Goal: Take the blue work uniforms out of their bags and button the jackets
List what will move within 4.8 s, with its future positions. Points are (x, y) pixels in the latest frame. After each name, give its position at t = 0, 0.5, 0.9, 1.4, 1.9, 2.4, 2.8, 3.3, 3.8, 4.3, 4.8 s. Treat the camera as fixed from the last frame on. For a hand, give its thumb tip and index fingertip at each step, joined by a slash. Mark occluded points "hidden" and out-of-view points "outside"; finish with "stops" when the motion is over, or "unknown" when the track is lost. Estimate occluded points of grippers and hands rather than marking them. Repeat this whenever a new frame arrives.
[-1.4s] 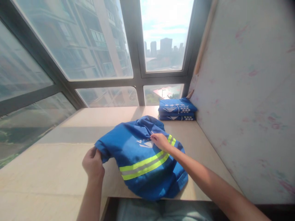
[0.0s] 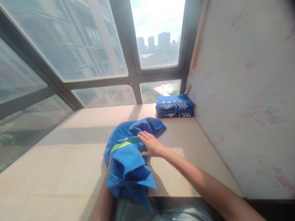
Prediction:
blue work jacket with reflective stripes: (129, 155) (71, 148) (115, 148) (112, 152) (118, 147) (118, 145) (113, 146) (111, 151) (112, 148) (114, 147) (115, 147)
right hand: (143, 151)/(139, 137) (105, 115)/(104, 119) (137, 122)/(140, 121) (126, 155)/(124, 149) (143, 121)/(143, 120) (137, 162)/(133, 155) (136, 144)/(138, 146) (128, 155)/(130, 153) (131, 156)/(130, 155) (131, 156)/(133, 159) (134, 150)/(135, 152)

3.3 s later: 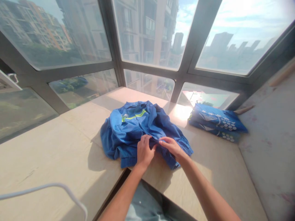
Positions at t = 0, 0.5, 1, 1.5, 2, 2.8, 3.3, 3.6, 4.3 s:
blue work jacket with reflective stripes: (142, 130) (143, 128) (144, 129) (144, 129) (144, 130) (146, 131) (147, 131) (147, 133) (149, 135)
left hand: (154, 144)/(154, 138) (152, 142)/(155, 141) (152, 143)/(155, 144) (155, 146)/(158, 148) (141, 150)/(148, 150) (150, 138)/(150, 137) (150, 140)/(153, 141) (149, 145)/(154, 145) (151, 136)/(152, 133)
right hand: (158, 142)/(158, 141) (157, 144)/(156, 143) (158, 144)/(157, 148) (161, 141)/(160, 143) (173, 135)/(173, 137) (155, 138)/(153, 137) (154, 139)/(152, 138) (160, 135)/(158, 135) (155, 136)/(154, 133)

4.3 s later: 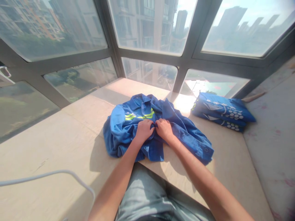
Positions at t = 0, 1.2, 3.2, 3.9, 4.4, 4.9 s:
blue work jacket with reflective stripes: (151, 126) (152, 129) (155, 132) (161, 129) (153, 111) (149, 98)
left hand: (153, 127)/(153, 125) (143, 133)/(149, 133) (157, 130)/(159, 131) (116, 108)/(117, 105) unknown
right hand: (156, 127)/(156, 124) (176, 116)/(176, 115) (155, 121)/(156, 122) (168, 93)/(168, 95) unknown

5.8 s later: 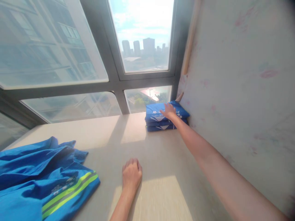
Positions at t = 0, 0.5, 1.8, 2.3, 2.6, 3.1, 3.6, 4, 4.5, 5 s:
blue work jacket with reflective stripes: (166, 112) (166, 113) (127, 213) (126, 199) outside (134, 220) outside (137, 217) (133, 193) (124, 186)
right hand: (161, 111)/(164, 106) (164, 112)/(164, 112) (162, 183)/(149, 178) outside outside (153, 158)/(152, 155) (163, 169)/(160, 169) (154, 167)/(149, 165) (153, 203)/(150, 199) outside

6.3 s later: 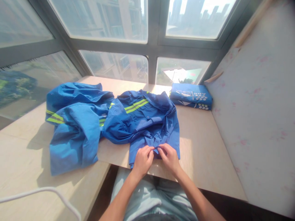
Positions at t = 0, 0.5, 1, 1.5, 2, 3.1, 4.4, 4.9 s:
left hand: (152, 151)/(156, 150) (153, 151)/(156, 151) (153, 152)/(156, 154) (153, 152)/(155, 154) (141, 155)/(146, 154) (154, 146)/(157, 144) (152, 145)/(155, 145) (144, 149)/(150, 147)
right hand: (159, 149)/(157, 149) (158, 149)/(157, 151) (157, 149)/(156, 151) (158, 149)/(156, 152) (176, 141)/(174, 143) (160, 143)/(159, 144) (157, 142)/(155, 143) (171, 138)/(169, 138)

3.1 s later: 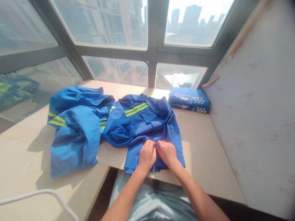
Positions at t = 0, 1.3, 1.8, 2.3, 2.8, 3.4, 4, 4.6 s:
blue work jacket with reflective stripes: (146, 129) (145, 129) (145, 131) (144, 131) (144, 132) (145, 136) stops
left hand: (153, 148)/(156, 147) (152, 147)/(155, 147) (143, 152)/(150, 150) (149, 146)/(154, 145) (148, 143)/(150, 136) (152, 142)/(155, 141) (152, 144)/(154, 143) (151, 144)/(155, 144)
right hand: (159, 145)/(158, 147) (157, 145)/(155, 146) (170, 141)/(168, 141) (156, 142)/(154, 138) (159, 142)/(154, 139) (156, 142)/(154, 139) (158, 141)/(154, 142) (155, 143)/(154, 143)

